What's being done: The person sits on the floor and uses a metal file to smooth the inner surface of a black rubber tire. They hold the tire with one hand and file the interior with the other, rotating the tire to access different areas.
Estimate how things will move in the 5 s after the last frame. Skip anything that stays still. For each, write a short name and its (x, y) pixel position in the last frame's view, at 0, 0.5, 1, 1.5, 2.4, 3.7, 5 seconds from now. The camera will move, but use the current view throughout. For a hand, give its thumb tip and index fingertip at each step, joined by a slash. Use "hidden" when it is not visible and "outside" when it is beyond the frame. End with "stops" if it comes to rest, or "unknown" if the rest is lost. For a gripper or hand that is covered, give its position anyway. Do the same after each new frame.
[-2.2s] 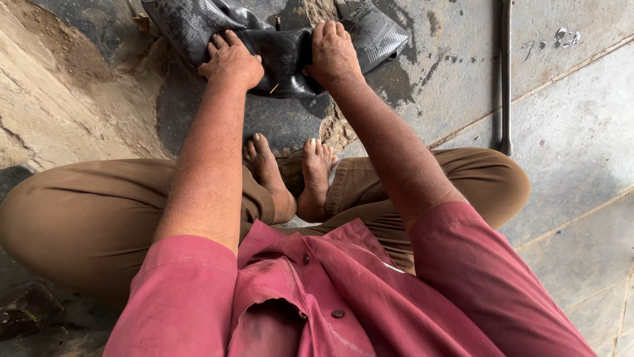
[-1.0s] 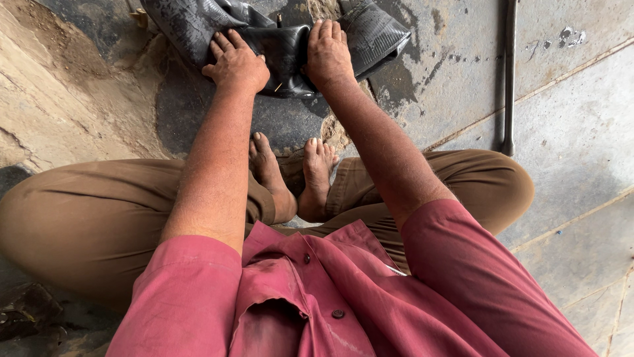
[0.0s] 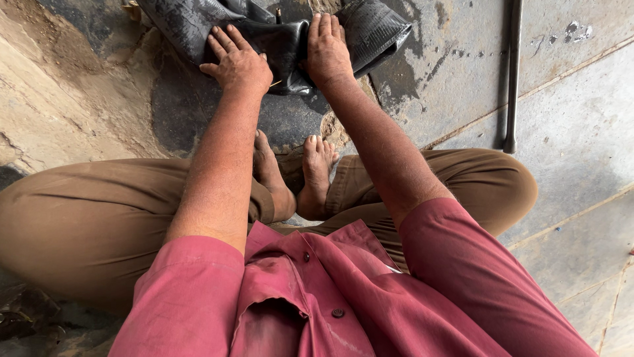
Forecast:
black rubber inner tube: (280, 49) (281, 49) (272, 46) (273, 70) (283, 101) (291, 133) (292, 128)
left hand: (262, 56)/(230, 27) (264, 57)/(230, 27) (246, 66)/(238, 72) (255, 79)/(267, 95) (221, 99)/(248, 102) (311, 175)/(288, 155) (255, 146)/(267, 170)
right hand: (303, 57)/(320, 13) (303, 58)/(319, 12) (303, 60)/(321, 7) (309, 70)/(317, 60) (329, 75)/(318, 87) (379, 130)/(379, 108) (353, 109)/(362, 111)

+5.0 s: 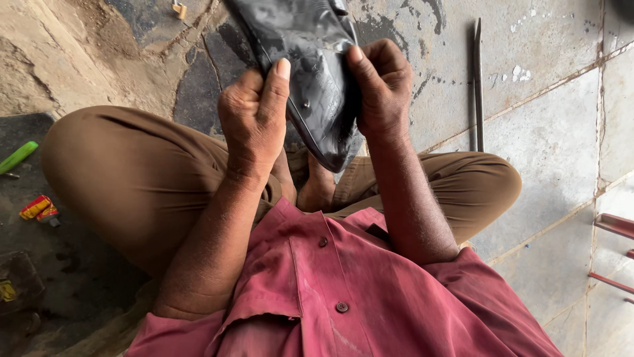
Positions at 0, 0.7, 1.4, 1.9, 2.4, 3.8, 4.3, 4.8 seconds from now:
black rubber inner tube: (309, 64) (311, 61) (305, 55) (302, 54) (302, 54) (287, 59) (336, 69) (328, 50)
thin wooden matchstick: (307, 105) (307, 105) hidden hidden (327, 82) hidden hidden hidden
left hand: (282, 67)/(285, 99) (297, 81)/(303, 105) (320, 105)/(309, 78) (320, 103)/(309, 80) (319, 99)/(310, 92) (309, 105)/(302, 100) (338, 83)/(328, 78) unknown
right hand: (355, 54)/(360, 65) (360, 53)/(361, 61) (337, 72)/(336, 47) (324, 80)/(324, 69) (340, 83)/(340, 74) unknown

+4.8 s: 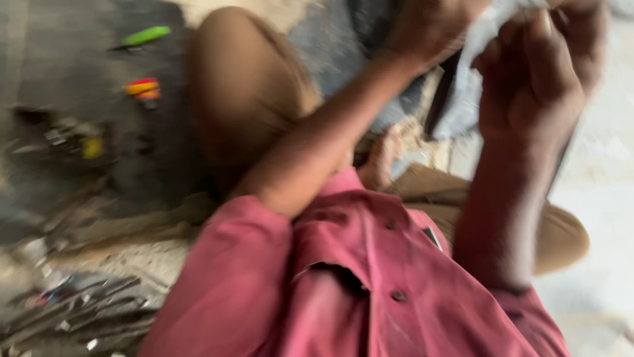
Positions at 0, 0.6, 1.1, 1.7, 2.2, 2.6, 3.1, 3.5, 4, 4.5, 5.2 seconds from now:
black rubber inner tube: (456, 42) (455, 21) (455, 14) (364, 1) (437, 20) (503, 39) (495, 33) (519, 52) (532, 29) (537, 27) (538, 17)
flat metal file: (432, 239) (432, 239) (432, 239) (432, 239) (456, 229) (475, 241) (496, 240) (525, 159) (578, 10) (569, 34) (539, 27)
right hand: (550, 26)/(556, 5) (176, 146)/(177, 138) (60, 127)/(29, 121) (379, 178)/(371, 174) (479, 260)/(487, 246) (496, 277)/(507, 268) (513, 281)/(526, 269) (568, 204)/(567, 197) (555, 32)/(556, 17) (554, 91)/(554, 65) (523, 107)/(535, 77)

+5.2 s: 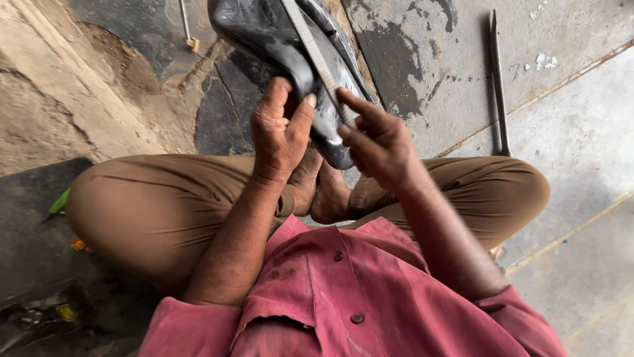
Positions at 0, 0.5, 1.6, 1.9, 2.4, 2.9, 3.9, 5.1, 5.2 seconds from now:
black rubber inner tube: (299, 61) (303, 65) (308, 68) (307, 71) (306, 68) (305, 68) (304, 69) (303, 76) (300, 73)
flat metal file: (317, 60) (323, 70) (316, 91) (339, 118) (326, 102) (308, 78) (319, 74) (310, 79) (322, 78)
left hand: (311, 96)/(305, 93) (307, 92)/(297, 85) (298, 92)/(290, 86) (297, 89)/(289, 88) (298, 89)/(291, 90) (295, 87)/(289, 88) (292, 89)/(283, 80) (296, 89)/(290, 86) (292, 88)/(286, 82)
right hand: (345, 140)/(347, 100) (359, 154)/(356, 114) (356, 167)/(349, 126) (371, 178)/(363, 138) (360, 173)/(353, 133) (347, 159)/(341, 119) (361, 157)/(354, 118) (347, 150)/(343, 112) (360, 157)/(354, 119)

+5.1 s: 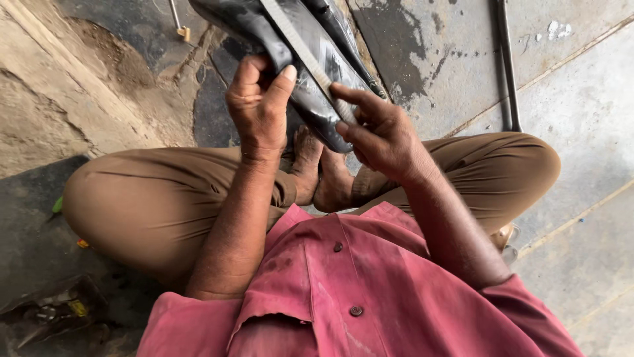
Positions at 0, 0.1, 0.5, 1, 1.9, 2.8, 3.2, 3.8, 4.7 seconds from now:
flat metal file: (305, 58) (317, 56) (308, 55) (322, 76) (334, 80) (333, 92) (337, 82) (314, 67) (309, 63)
right hand: (346, 132)/(340, 92) (359, 139)/(353, 99) (354, 138)/(346, 97) (357, 148)/(349, 108) (367, 149)/(358, 107) (369, 157)/(359, 116) (370, 151)/(361, 111) (356, 146)/(349, 106) (351, 137)/(343, 98)

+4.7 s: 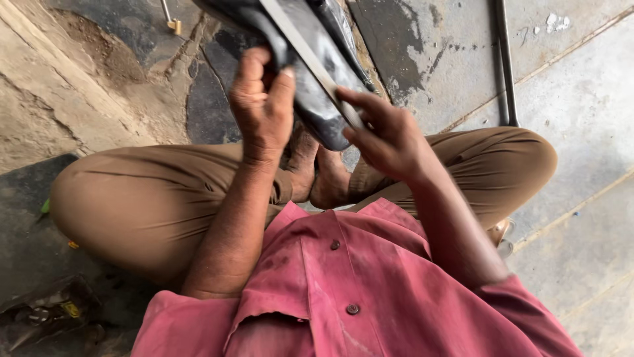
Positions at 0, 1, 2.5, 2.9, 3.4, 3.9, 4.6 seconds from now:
flat metal file: (309, 60) (306, 46) (337, 95) (342, 87) (333, 95) (326, 86) (332, 71)
right hand: (352, 134)/(344, 94) (347, 125)/(342, 86) (374, 160)/(366, 118) (374, 156)/(367, 118) (371, 162)/(361, 119) (359, 154)/(352, 113) (367, 148)/(359, 107)

